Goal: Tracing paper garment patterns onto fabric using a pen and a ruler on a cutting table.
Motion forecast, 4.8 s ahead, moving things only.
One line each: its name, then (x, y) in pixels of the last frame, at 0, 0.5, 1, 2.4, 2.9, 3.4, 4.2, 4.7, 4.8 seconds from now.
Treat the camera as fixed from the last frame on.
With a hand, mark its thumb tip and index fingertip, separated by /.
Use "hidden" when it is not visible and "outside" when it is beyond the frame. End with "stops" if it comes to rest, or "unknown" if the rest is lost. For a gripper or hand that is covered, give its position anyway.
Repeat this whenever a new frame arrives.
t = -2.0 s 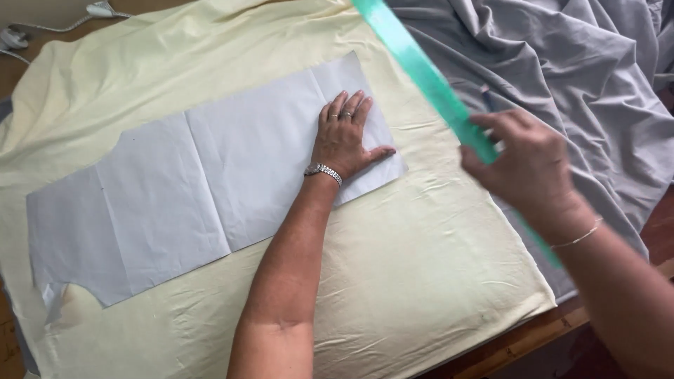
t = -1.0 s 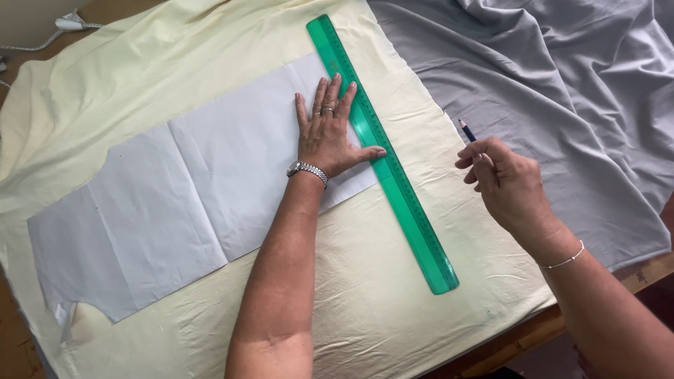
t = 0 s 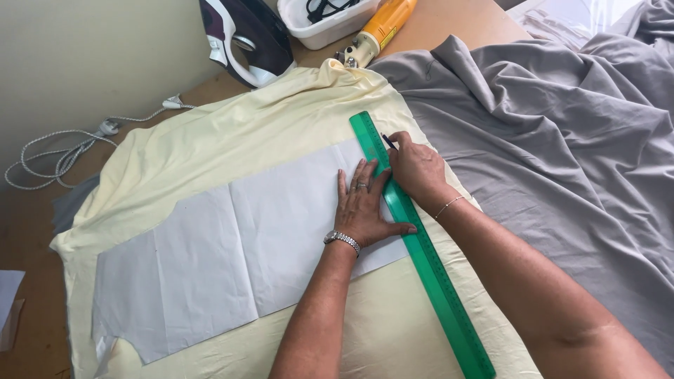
green plastic ruler: (415, 234) (413, 233) (415, 229) (556, 247) (549, 250) (549, 250) (542, 269) (421, 273) (413, 264)
dark blue pencil: (391, 143) (384, 134) (479, 312) (638, 283) outside outside outside outside outside
white paper garment pattern: (241, 253) (241, 253) (241, 253) (171, 220) hidden hidden outside stops
left hand: (417, 231)/(391, 171) (414, 228)/(389, 172) (418, 231)/(388, 171) (80, 301)/(93, 302) unknown
right hand: (393, 152)/(394, 141) (390, 141)/(389, 133) (497, 350)/(484, 316) (609, 312)/(618, 286) outside outside outside outside outside

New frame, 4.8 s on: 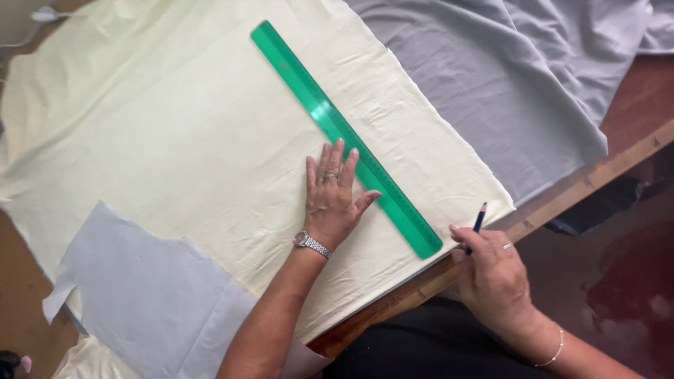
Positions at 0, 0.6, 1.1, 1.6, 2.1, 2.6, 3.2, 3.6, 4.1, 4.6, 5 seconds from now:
green plastic ruler: (345, 140) (352, 131) (349, 128) (355, 136) (356, 135) (356, 135) (355, 133) (355, 132) (315, 124) (347, 137) (354, 133)
dark blue pencil: (478, 222) (501, 231) (463, 234) (447, 219) (377, 114) (358, 100) (391, 162) (490, 263) (460, 227) (469, 216) (468, 224)
left hand: (383, 195)/(356, 152) (399, 197)/(365, 135) (397, 199)/(363, 136) (397, 205)/(363, 140) (396, 207)/(365, 141) (395, 206)/(366, 144) (398, 206)/(365, 141) (394, 204)/(362, 143) (355, 198)/(325, 139) (391, 206)/(355, 145) (400, 205)/(363, 142)
right hand: (457, 250)/(456, 229) (500, 242)/(508, 226) (467, 246)/(464, 223) (454, 233)/(449, 209) (382, 125)/(378, 105) (361, 108)/(360, 89) (400, 173)/(393, 155) (494, 275)/(480, 248) (473, 249)/(458, 232) (476, 225)/(472, 208) (474, 233)/(472, 220)

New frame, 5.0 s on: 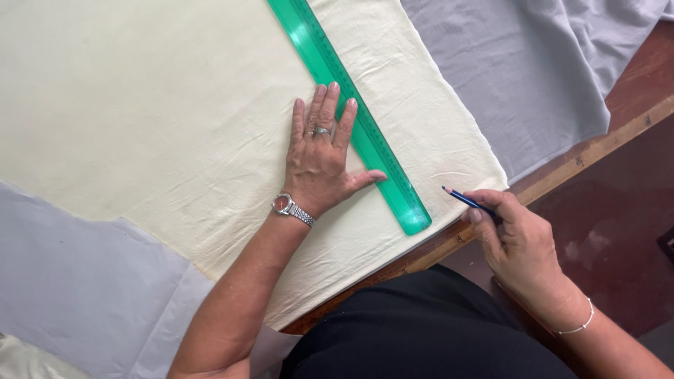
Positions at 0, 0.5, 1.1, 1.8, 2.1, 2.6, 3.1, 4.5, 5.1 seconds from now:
green plastic ruler: (337, 86) (333, 87) (334, 87) (333, 84) (310, 72) (269, 2) (285, 7) (281, 27) outside
dark blue pencil: (467, 201) (429, 173) (336, 33) (440, 225) (473, 196) (381, 105) (328, 15) (349, 39) hidden
left hand: (391, 177)/(352, 100) (389, 181)/(352, 104) (388, 181)/(352, 105) (388, 180)/(352, 103) (367, 162)/(323, 81) (325, 94)/(279, 2) (339, 107)/(295, 16) (320, 227)/(287, 185) outside
right hand: (474, 211)/(471, 196) (438, 194)/(435, 162) (342, 49)/(338, 24) (453, 240)/(442, 209) (494, 218)/(471, 208) (401, 137)/(383, 113) (339, 34)/(327, 3) (335, 111)/(345, 51) (357, 30)/(355, 6)

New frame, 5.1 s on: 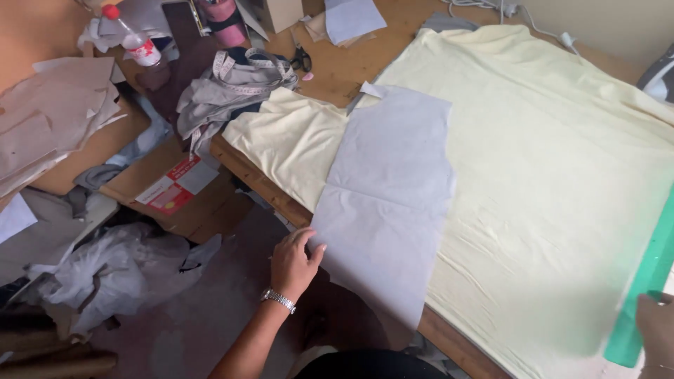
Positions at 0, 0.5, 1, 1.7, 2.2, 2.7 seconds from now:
dark blue pencil: hidden hidden (567, 325) (490, 249) (451, 220) (406, 186)
white paper garment pattern: (384, 205) (387, 204) (392, 205) (401, 208) hidden hidden
left hand: (322, 245)/(315, 232) (310, 211)/(304, 198) (327, 193)/(321, 194) (351, 195)/(331, 198) unknown

